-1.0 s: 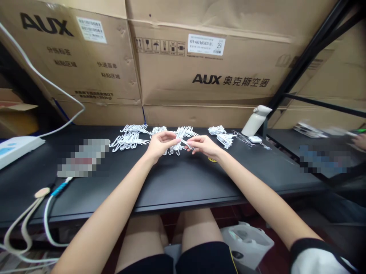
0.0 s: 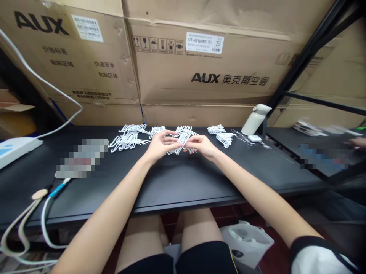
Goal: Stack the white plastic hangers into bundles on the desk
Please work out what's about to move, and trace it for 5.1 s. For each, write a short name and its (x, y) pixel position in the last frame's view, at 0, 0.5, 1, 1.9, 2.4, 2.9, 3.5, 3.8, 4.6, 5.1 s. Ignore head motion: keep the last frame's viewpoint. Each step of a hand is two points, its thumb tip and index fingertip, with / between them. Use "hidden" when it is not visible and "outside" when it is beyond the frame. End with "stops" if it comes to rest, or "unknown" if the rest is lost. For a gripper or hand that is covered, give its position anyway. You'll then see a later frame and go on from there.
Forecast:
bundle of white plastic hangers: (181, 142) (182, 143) (182, 144) (182, 149) (183, 150) (183, 150) (181, 149) (180, 150) (170, 141) (167, 139)
left hand: (183, 146)/(178, 136) (184, 146)/(180, 135) (184, 147)/(179, 138) (185, 150)/(182, 142) (185, 151)/(183, 141) (184, 151)/(183, 141) (185, 150)/(182, 143) (186, 151)/(183, 144) (176, 134)/(175, 133) (171, 129)/(169, 130)
right hand: (185, 146)/(185, 145) (185, 145)/(184, 145) (185, 146)/(184, 149) (187, 149)/(186, 155) (187, 151)/(192, 156) (190, 151)/(190, 159) (186, 150)/(187, 154) (185, 152)/(185, 156) (188, 138)/(187, 144) (188, 147)/(186, 148)

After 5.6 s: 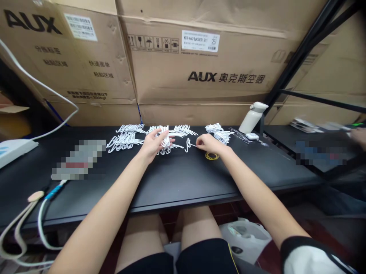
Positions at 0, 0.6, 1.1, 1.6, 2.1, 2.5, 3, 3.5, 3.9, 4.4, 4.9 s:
bundle of white plastic hangers: (166, 139) (173, 144) (174, 145) (175, 145) (177, 146) (177, 149) (178, 150) (179, 150) (177, 152) (176, 150) (163, 140)
white plastic hanger: (189, 145) (185, 137) (181, 143) hidden hidden hidden hidden hidden hidden hidden hidden
left hand: (171, 132)/(167, 131) (181, 141)/(178, 135) (181, 141)/(178, 136) (181, 142)/(179, 137) (182, 145)/(180, 138) (183, 147)/(180, 141) (184, 149)/(182, 142) (184, 149)/(183, 145) (185, 150)/(186, 146) (184, 148)/(185, 144) (165, 128)/(164, 129)
right hand: (199, 147)/(198, 150) (195, 143)/(195, 143) (192, 147)/(194, 148) (190, 149)/(189, 150) (184, 148)/(185, 149) (181, 151)/(186, 151) (183, 153)/(184, 153) (183, 154)/(186, 153) (182, 155)/(184, 153) (181, 151)/(181, 150) (176, 153)/(173, 144)

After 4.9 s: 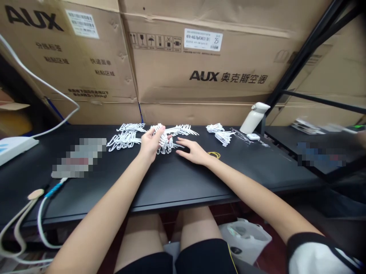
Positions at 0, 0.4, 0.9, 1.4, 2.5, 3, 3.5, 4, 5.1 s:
bundle of white plastic hangers: (164, 139) (165, 140) (168, 140) (166, 140) (174, 144) (175, 145) (174, 144) (175, 146) (165, 141)
white plastic hanger: hidden (172, 146) (177, 145) (180, 145) (183, 138) (181, 141) hidden hidden hidden
left hand: (167, 127)/(165, 128) (171, 130)/(168, 130) (175, 133)/(172, 131) (174, 131)/(171, 130) (182, 140)/(181, 133) (183, 141)/(182, 138) (182, 140)/(179, 134) (182, 141)/(182, 142) (170, 129)/(171, 130)
right hand: (177, 153)/(174, 144) (183, 148)/(178, 148) (187, 148)/(187, 147) (191, 149)/(189, 147) (191, 142)/(191, 142) (190, 146)/(189, 146) (184, 143)/(188, 144) (184, 146)/(184, 149) (187, 148)/(185, 148)

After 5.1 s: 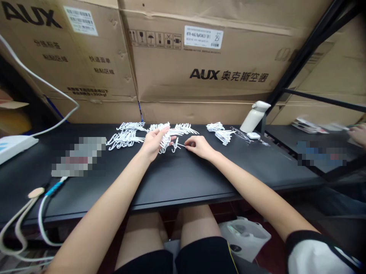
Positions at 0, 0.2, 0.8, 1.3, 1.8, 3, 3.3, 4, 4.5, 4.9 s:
bundle of white plastic hangers: (165, 140) (167, 142) (173, 144) (173, 144) (174, 145) (164, 139) (163, 138) (164, 138) (165, 139) (170, 143)
white plastic hanger: (176, 145) (190, 139) (187, 131) (180, 140) hidden hidden hidden hidden hidden hidden
white plastic hanger: hidden hidden hidden hidden hidden (174, 146) (175, 146) (175, 147) (184, 146) (192, 127)
left hand: (170, 128)/(171, 129) (174, 130)/(175, 133) (182, 137)/(182, 139) (182, 138)/(181, 140) (182, 139)/(181, 136) (166, 128)/(167, 127) (165, 127)/(166, 126) (166, 128)/(167, 128) (168, 128)/(168, 128) (177, 135)/(176, 132)
right hand: (187, 147)/(185, 146) (200, 145)/(197, 146) (193, 136)/(195, 137) (190, 144)/(189, 146) (187, 141)/(186, 145) (182, 150)/(181, 150) (183, 149)/(181, 151) (182, 149)/(182, 151) (190, 148)/(189, 149) (193, 130)/(194, 131)

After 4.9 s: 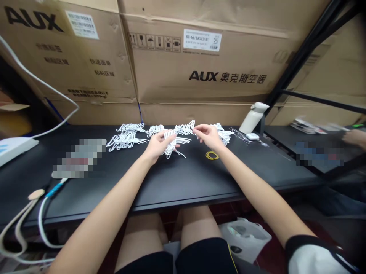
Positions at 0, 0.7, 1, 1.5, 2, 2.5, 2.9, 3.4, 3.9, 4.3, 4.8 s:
white plastic hanger: (192, 128) (182, 137) (182, 138) (179, 140) hidden hidden hidden hidden hidden hidden hidden
left hand: (177, 136)/(176, 133) (179, 137)/(176, 130) (180, 139)/(179, 132) stops
right hand: (193, 131)/(193, 132) (188, 138)/(188, 139) (187, 137)/(189, 140) (185, 139)/(187, 142) (185, 140)/(186, 143) (183, 143)/(185, 147) stops

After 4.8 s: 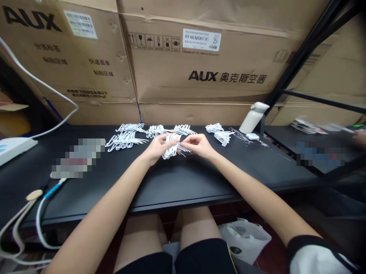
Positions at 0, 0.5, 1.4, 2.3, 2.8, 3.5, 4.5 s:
bundle of white plastic hangers: (172, 146) (172, 146) (170, 145) (163, 142) (169, 145) stops
white plastic hanger: hidden hidden hidden (183, 146) (186, 133) (183, 140) (180, 142)
left hand: (181, 141)/(180, 137) (181, 141)/(180, 137) (180, 140)/(179, 136) (167, 131)/(167, 131) (178, 138)/(177, 136) stops
right hand: (180, 145)/(182, 148) (180, 145)/(183, 148) (181, 143)/(182, 146) (191, 149)/(190, 150) (189, 138)/(191, 139) (189, 143)/(188, 144) (188, 144)/(188, 146)

